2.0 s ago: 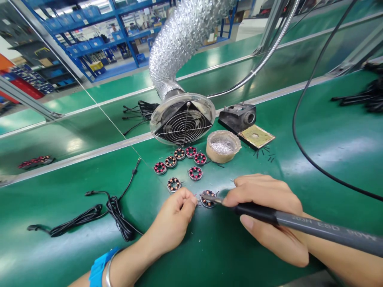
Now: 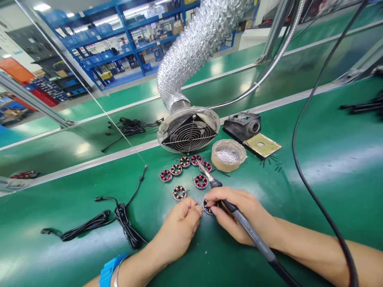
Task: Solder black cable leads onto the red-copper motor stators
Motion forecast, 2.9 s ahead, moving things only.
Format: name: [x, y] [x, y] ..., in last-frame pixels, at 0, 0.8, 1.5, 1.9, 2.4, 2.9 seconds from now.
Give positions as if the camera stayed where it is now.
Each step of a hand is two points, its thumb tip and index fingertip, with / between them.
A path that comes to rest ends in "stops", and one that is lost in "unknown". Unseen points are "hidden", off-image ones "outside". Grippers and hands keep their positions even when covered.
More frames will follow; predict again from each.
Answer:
soldering iron: [238, 215] [274, 227] [287, 227] [261, 199] [224, 214] [228, 211]
bundled black cable: [126, 226] [127, 226] [127, 225] [130, 226] [134, 226] [123, 231]
left hand: [209, 200]/[195, 216] [208, 202]/[193, 216] [207, 202]/[193, 217] [202, 207]/[196, 219] [200, 208]/[200, 216] [196, 216]/[201, 222]
right hand: [215, 204]/[205, 199] [245, 224]/[232, 225] [250, 206]/[236, 199] [237, 184]/[222, 175] [208, 207]/[202, 210] [212, 206]/[205, 208]

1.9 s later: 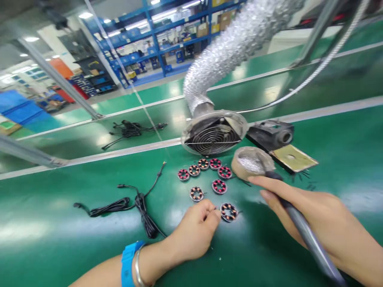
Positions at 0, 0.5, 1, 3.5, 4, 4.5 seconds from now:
soldering iron: [293, 214] [247, 222] [251, 220] hidden [268, 227] [253, 251]
red-copper motor stator: [228, 212] [225, 210] [225, 211] [244, 268] stops
bundled black cable: [145, 215] [148, 216] [139, 218] [144, 220] [144, 220] [118, 252]
bunch of black cables: [129, 130] [129, 130] [129, 130] [69, 153] [106, 177] [112, 178]
left hand: [219, 210]/[212, 221] [217, 211]/[216, 219] [213, 219]/[216, 226] [61, 138]/[62, 141] [125, 195]/[140, 185] [106, 243]/[122, 228]
right hand: [265, 194]/[248, 182] [228, 211]/[222, 214] [232, 211]/[226, 212] unknown

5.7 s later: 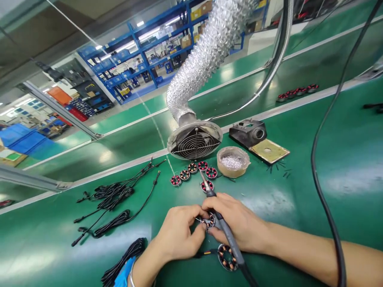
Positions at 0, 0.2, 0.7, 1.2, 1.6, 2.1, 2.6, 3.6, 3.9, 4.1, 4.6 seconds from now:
red-copper motor stator: [208, 219] [209, 219] [211, 216] [212, 219] [210, 222] [211, 218] [210, 220] [210, 219] [210, 218] [211, 217] [214, 213]
left hand: [203, 225]/[207, 223] [205, 226]/[206, 226] [211, 229]/[201, 234] [200, 217]/[194, 224] [204, 212]/[194, 221] [200, 225]/[195, 226] [199, 216]/[196, 225] [204, 216]/[196, 222] [207, 218]/[198, 225] [211, 219]/[200, 229] [156, 184]/[156, 185]
right hand: [216, 225]/[205, 216] [216, 225]/[206, 216] [216, 216]/[208, 210] [218, 218]/[207, 210] [216, 220]/[205, 215] [214, 220]/[206, 210] [216, 221]/[205, 213] [216, 224]/[205, 211] [216, 221]/[205, 210] [216, 219]/[206, 207] [217, 215]/[207, 202]

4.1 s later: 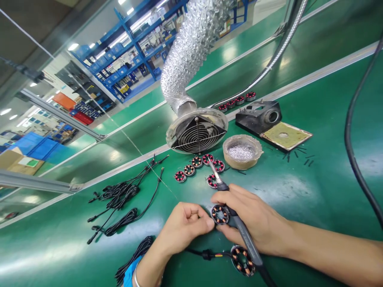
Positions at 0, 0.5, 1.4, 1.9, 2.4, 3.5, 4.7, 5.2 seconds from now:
soldering iron: [238, 223] [240, 217] [231, 215] [232, 211] [226, 212] [267, 207] [271, 215] [277, 216]
bundled black cable: [120, 222] [112, 227] [109, 236] [123, 222] [123, 221] [133, 216] [138, 214] [138, 213]
left hand: [221, 219]/[210, 228] [160, 182]/[160, 183] [200, 207]/[210, 227] [203, 204]/[208, 219] stops
right hand: [227, 217]/[214, 205] [228, 212]/[215, 199] [207, 205]/[203, 204] [211, 205]/[205, 196] [212, 201]/[202, 201] [231, 200]/[213, 187] [245, 211]/[231, 215] [248, 212]/[233, 214]

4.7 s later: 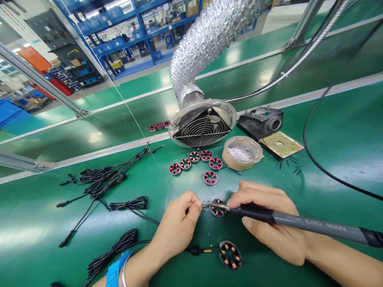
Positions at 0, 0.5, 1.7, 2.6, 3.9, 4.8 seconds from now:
soldering iron: [273, 217] [280, 218] [280, 215] [247, 218] [236, 213] [287, 226]
left hand: [199, 200]/[196, 213] [199, 201]/[197, 213] [200, 201]/[197, 214] [211, 202]/[198, 215] [203, 202]/[201, 214] [203, 203]/[202, 215]
right hand: [245, 210]/[232, 213] [248, 212]/[234, 212] [241, 200]/[230, 186] [223, 204]/[218, 202] [218, 201]/[208, 195] [251, 218]/[240, 216]

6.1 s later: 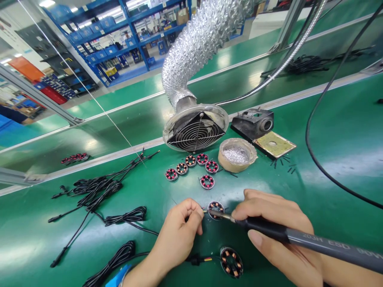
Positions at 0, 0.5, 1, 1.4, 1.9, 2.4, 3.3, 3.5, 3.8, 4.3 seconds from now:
soldering iron: [285, 234] [262, 222] [246, 213] [232, 233] [237, 237] [235, 227] [297, 249] [292, 249] [290, 250] [310, 241]
red-copper motor stator: [215, 210] [215, 210] [211, 211] [207, 212] [211, 211] [215, 213] stops

